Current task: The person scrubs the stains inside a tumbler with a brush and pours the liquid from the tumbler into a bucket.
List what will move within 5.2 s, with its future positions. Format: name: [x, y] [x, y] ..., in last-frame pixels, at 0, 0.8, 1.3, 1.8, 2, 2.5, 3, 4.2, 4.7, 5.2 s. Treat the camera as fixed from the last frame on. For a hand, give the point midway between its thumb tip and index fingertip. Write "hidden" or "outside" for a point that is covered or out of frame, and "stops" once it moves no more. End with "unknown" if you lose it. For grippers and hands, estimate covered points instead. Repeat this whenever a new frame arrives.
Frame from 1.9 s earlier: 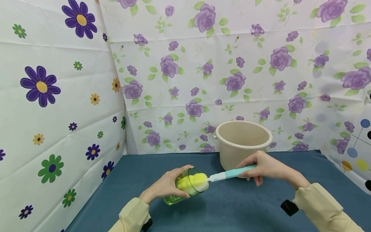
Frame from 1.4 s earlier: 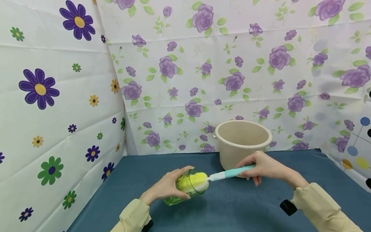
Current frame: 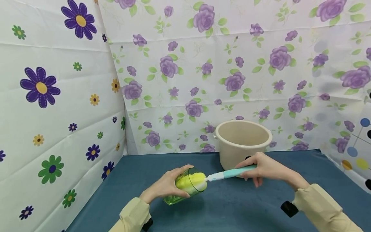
yellow sponge brush with teal handle: [216, 177] [213, 179] [211, 180] [208, 181] [207, 181] [205, 181] [208, 181] [215, 178] [215, 176] [213, 179]
right hand: [235, 170] [231, 172] [228, 174] [224, 174] [223, 174] [222, 175] [224, 173] [234, 171] stops

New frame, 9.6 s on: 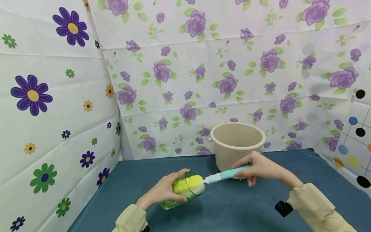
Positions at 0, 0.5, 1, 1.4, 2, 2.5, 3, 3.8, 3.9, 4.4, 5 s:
yellow sponge brush with teal handle: [213, 179] [211, 177] [208, 179] [208, 181] [207, 180] [207, 181] [207, 181] [208, 180] [208, 180] [206, 181] [204, 182]
right hand: [231, 170] [229, 169] [225, 172] [224, 174] [224, 173] [223, 173] [224, 173] [224, 172] [223, 172] [222, 172] [219, 174]

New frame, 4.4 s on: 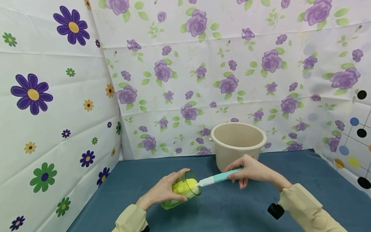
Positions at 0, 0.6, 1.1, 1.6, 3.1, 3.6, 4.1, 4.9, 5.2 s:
yellow sponge brush with teal handle: [206, 182] [205, 182] [202, 184] [202, 184] [207, 180] [213, 178] [212, 178] [217, 177] [216, 179]
right hand: [223, 173] [220, 174] [218, 176] [216, 176] [224, 172] [229, 170] [230, 169] [234, 168] [234, 169]

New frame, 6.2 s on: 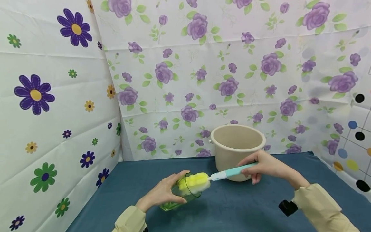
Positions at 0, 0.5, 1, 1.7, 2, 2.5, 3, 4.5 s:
yellow sponge brush with teal handle: [219, 176] [220, 179] [217, 175] [221, 177] [220, 178] [218, 172] [218, 176] [200, 185]
right hand: [237, 167] [238, 168] [237, 166] [239, 167] [238, 167] [236, 164] [235, 166] [216, 177]

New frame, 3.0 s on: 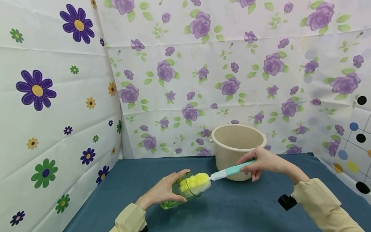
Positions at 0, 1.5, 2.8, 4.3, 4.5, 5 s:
yellow sponge brush with teal handle: [219, 175] [201, 184] [204, 182] [210, 179] [211, 177] [215, 176]
right hand: [236, 166] [217, 176] [219, 174] [228, 169] [229, 167] [233, 166]

